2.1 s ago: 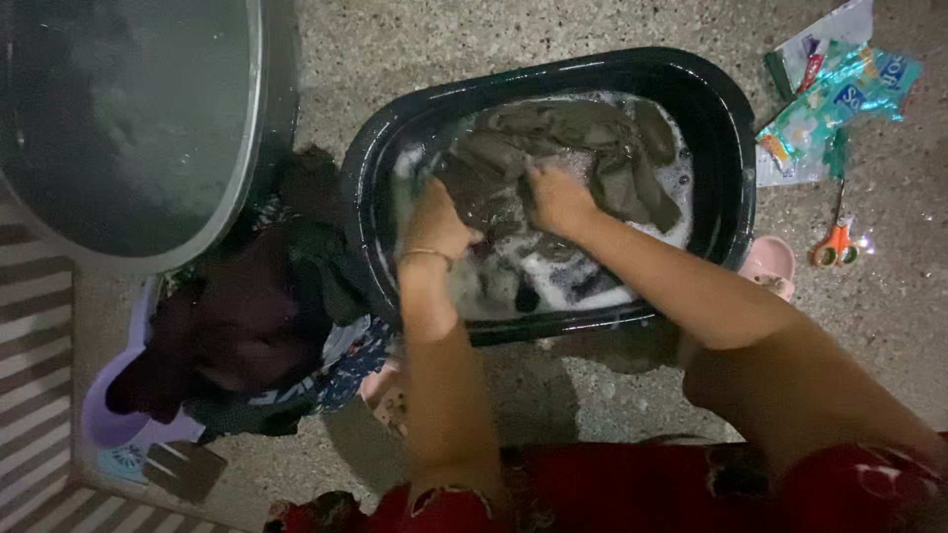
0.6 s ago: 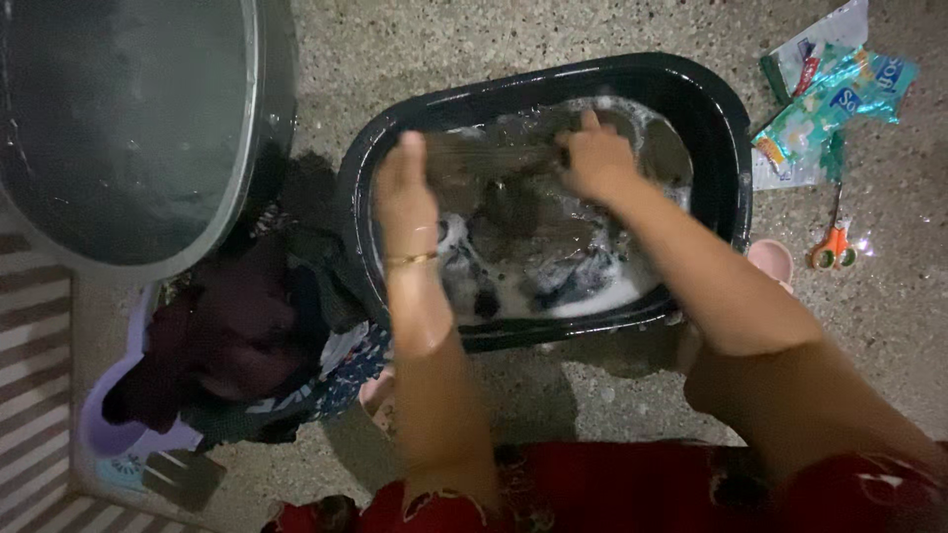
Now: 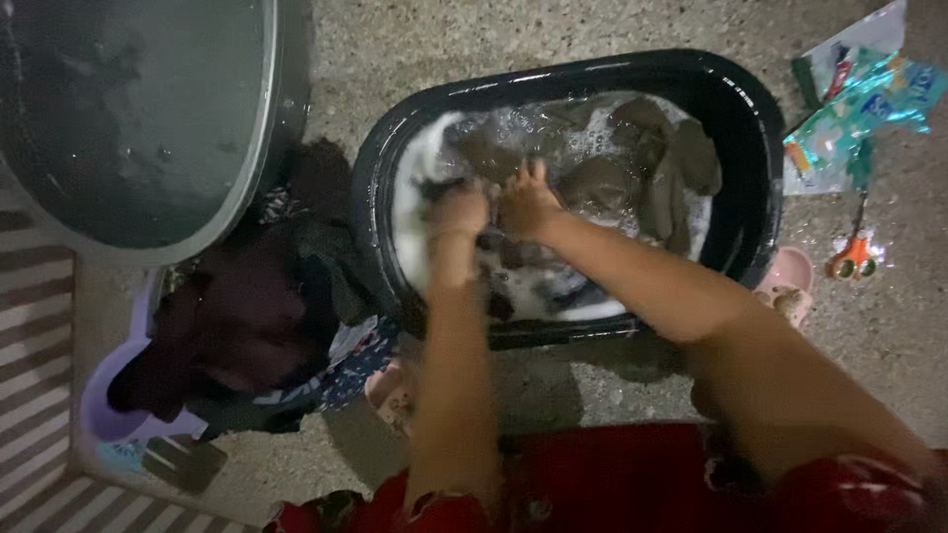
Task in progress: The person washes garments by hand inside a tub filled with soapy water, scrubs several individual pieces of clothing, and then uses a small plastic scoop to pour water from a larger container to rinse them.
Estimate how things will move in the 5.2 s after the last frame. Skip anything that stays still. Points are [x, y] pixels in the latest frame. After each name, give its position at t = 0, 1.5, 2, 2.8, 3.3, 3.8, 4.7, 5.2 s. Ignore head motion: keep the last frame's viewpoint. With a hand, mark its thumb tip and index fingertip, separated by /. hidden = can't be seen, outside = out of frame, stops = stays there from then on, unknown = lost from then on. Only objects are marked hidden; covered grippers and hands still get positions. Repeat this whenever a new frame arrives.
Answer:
left hand: [480, 180]/[468, 192] [503, 199]/[485, 189] [490, 182]/[486, 177] [519, 173]/[530, 194] [520, 173]/[509, 200] [504, 178]/[528, 198] [520, 206]/[506, 205] [462, 158]/[453, 181]
right hand: [492, 215]/[502, 193] [498, 235]/[508, 210] [503, 171]/[516, 141] [495, 214]/[510, 192] [523, 201]/[527, 199] [497, 212]/[514, 204] [487, 221]/[509, 195] [503, 198]/[513, 171]

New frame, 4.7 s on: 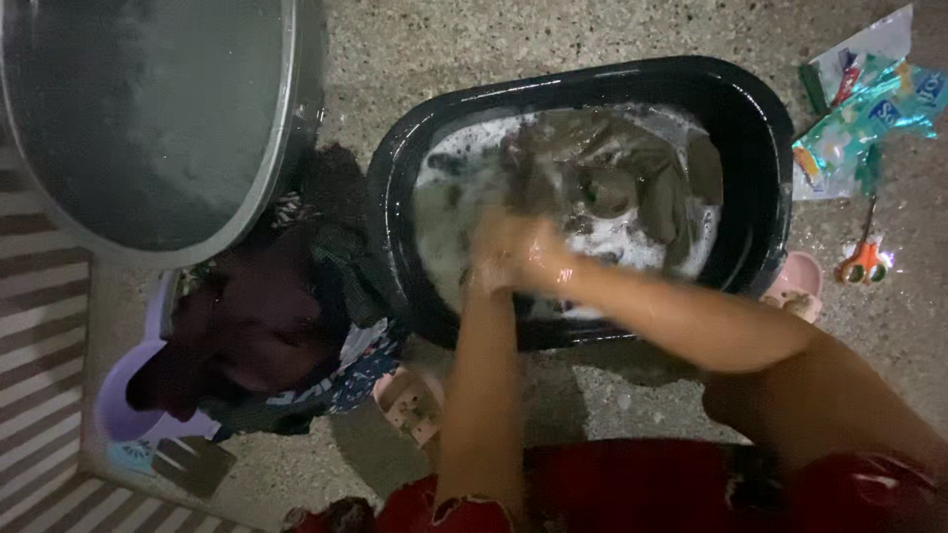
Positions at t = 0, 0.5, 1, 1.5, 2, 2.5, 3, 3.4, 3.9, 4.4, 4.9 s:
olive green garment: [592, 178] [572, 174] [584, 171] [551, 191] [594, 180] [559, 192] [492, 158] [537, 140] [558, 164] [563, 150] [524, 158]
left hand: [530, 210]/[517, 210] [474, 163]/[465, 186] [524, 216]/[509, 199] [484, 176]/[480, 174] [506, 184]/[502, 179] [515, 166]/[523, 185] [443, 201]/[463, 141] [456, 191]/[411, 144] [523, 158]/[523, 123] [616, 238]/[586, 233] [600, 205]/[595, 181]
right hand: [500, 225]/[521, 199] [515, 203]/[524, 176] [501, 243]/[512, 233] [502, 168]/[529, 165] [510, 224]/[531, 211] [550, 159]/[564, 147] [583, 168]/[572, 116] [642, 163]/[637, 127] [588, 194]/[583, 146] [647, 146]/[644, 103] [633, 134]/[593, 106]

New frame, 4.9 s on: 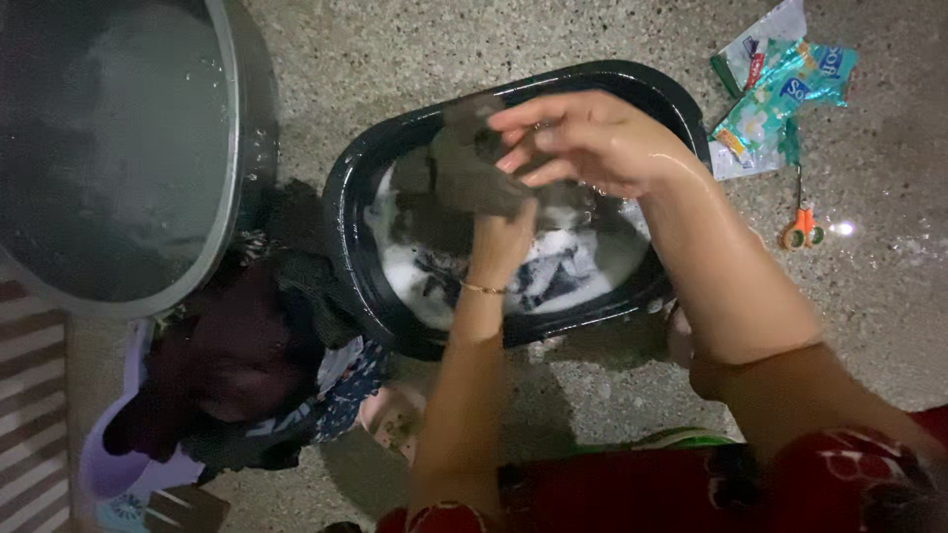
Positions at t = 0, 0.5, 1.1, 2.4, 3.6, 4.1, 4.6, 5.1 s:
olive green garment: [467, 170] [506, 170] [511, 168] [518, 199] [512, 206] [507, 201] [482, 194] [517, 187]
left hand: [542, 205]/[534, 183] [493, 212]/[493, 213] [525, 200]/[495, 193] [483, 192]/[466, 191] [488, 181]/[490, 208] [506, 181]/[501, 189] [504, 175]/[513, 182] [485, 170]/[470, 180]
right hand: [546, 136]/[515, 116] [554, 153]/[566, 129] [554, 220]/[548, 169] [580, 168]/[569, 158] [518, 162]/[529, 137] [509, 213]/[510, 199] [487, 184]/[503, 185] [518, 211]/[521, 181]

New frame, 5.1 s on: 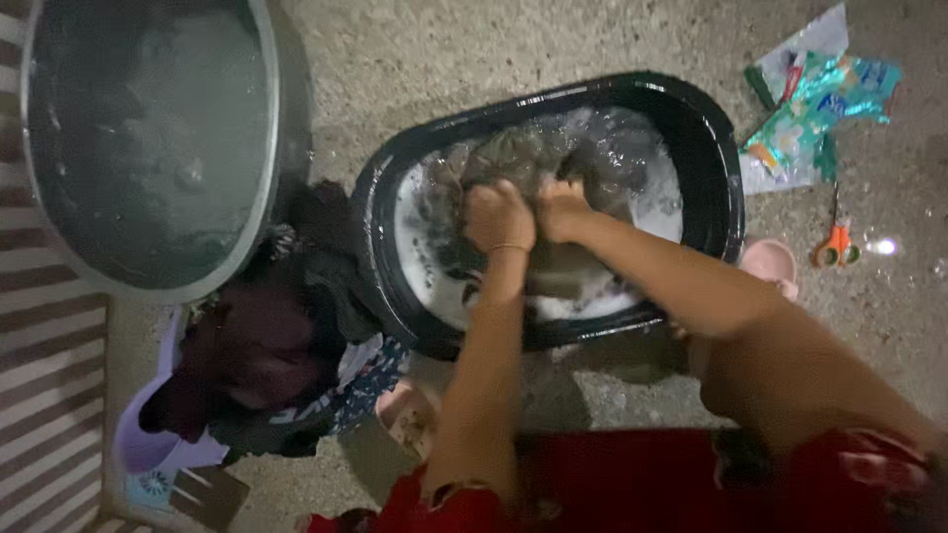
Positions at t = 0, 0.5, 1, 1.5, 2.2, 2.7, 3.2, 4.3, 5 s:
olive green garment: [533, 192] [527, 194] [536, 214] [514, 201] [535, 206] [536, 200] [539, 210] [538, 219] [538, 196]
left hand: [502, 175]/[487, 184] [513, 176]/[521, 188] [487, 166]/[493, 194] [514, 189]/[512, 198] [496, 177]/[496, 193] [544, 204]/[532, 203] [495, 169]/[498, 210] [525, 200]/[522, 223] [524, 195]/[527, 216]
right hand: [534, 216]/[538, 187] [510, 207]/[506, 199] [523, 170]/[528, 158] [503, 224]/[508, 211] [541, 209]/[543, 194] [510, 225]/[523, 213] [524, 171]/[533, 163] [532, 130]/[548, 138] [504, 245]/[514, 232]

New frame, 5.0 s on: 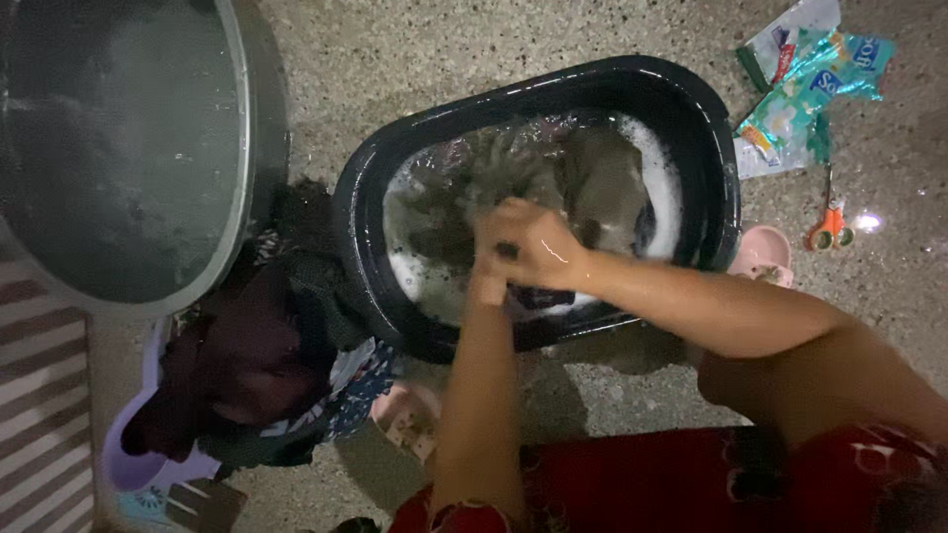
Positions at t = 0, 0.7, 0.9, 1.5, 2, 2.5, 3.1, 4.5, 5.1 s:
olive green garment: [533, 192] [513, 182] [503, 182] [512, 174] [523, 186] [556, 199] [514, 209] [517, 195] [513, 203]
left hand: [519, 191]/[523, 212] [535, 232]/[516, 239] [543, 244]/[528, 230] [513, 206]/[491, 200] [521, 211]/[509, 202] [532, 225]/[531, 227] [422, 238]/[407, 232] [533, 217]/[558, 194] [486, 177]/[519, 167]
right hand: [501, 245]/[510, 232] [547, 234]/[553, 233] [568, 164]/[569, 169] [542, 212]/[529, 176] [541, 181]/[545, 167] [610, 202]/[582, 179] [613, 230]/[617, 191] [554, 202]/[537, 163] [530, 211]/[532, 197]

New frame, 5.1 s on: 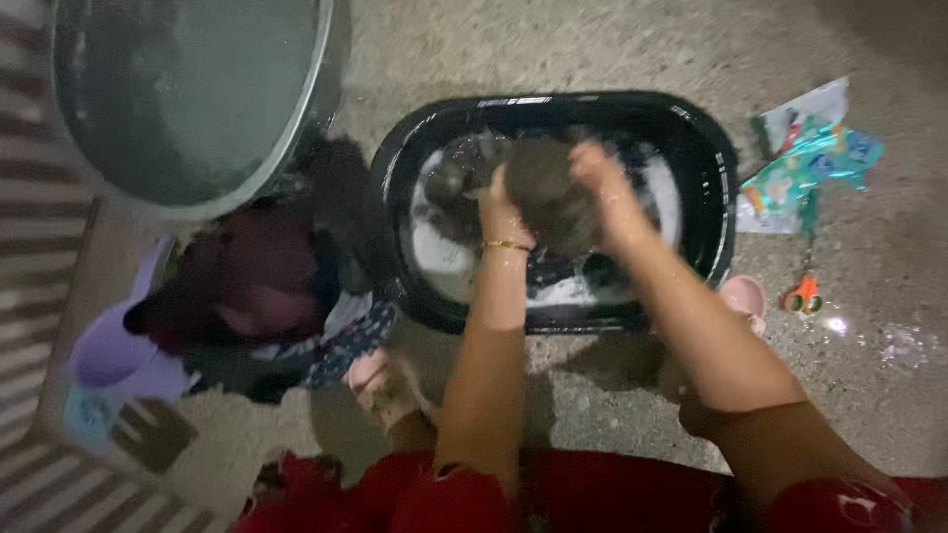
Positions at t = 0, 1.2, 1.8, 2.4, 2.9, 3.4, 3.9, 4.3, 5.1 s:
olive green garment: [533, 192] [539, 203] [546, 205] [600, 128] [583, 155] [584, 164] [294, 209] [241, 336] [241, 336]
dark navy garment: [563, 269] [563, 269] [563, 269] [563, 269] [563, 269] [563, 269] [563, 269] [516, 245] [576, 181]
maroon garment: [237, 278] [237, 278] [237, 278] [237, 278] [237, 278] [237, 278] [237, 278] [363, 185] [355, 201]
left hand: [515, 162]/[545, 161] [513, 166]/[502, 158] [558, 226]/[502, 157] [606, 157]/[564, 96] [561, 145]/[535, 102] [550, 156]/[525, 122] [332, 193]/[263, 175] [411, 200]/[380, 203] [521, 144]/[539, 134]
right hand: [547, 203]/[551, 191] [545, 186]/[546, 163] [558, 205]/[553, 181] [572, 137]/[582, 85] [571, 127]/[579, 85] [559, 147]/[573, 105] [386, 197]/[382, 146] [521, 221]/[531, 178] [596, 222]/[615, 142]

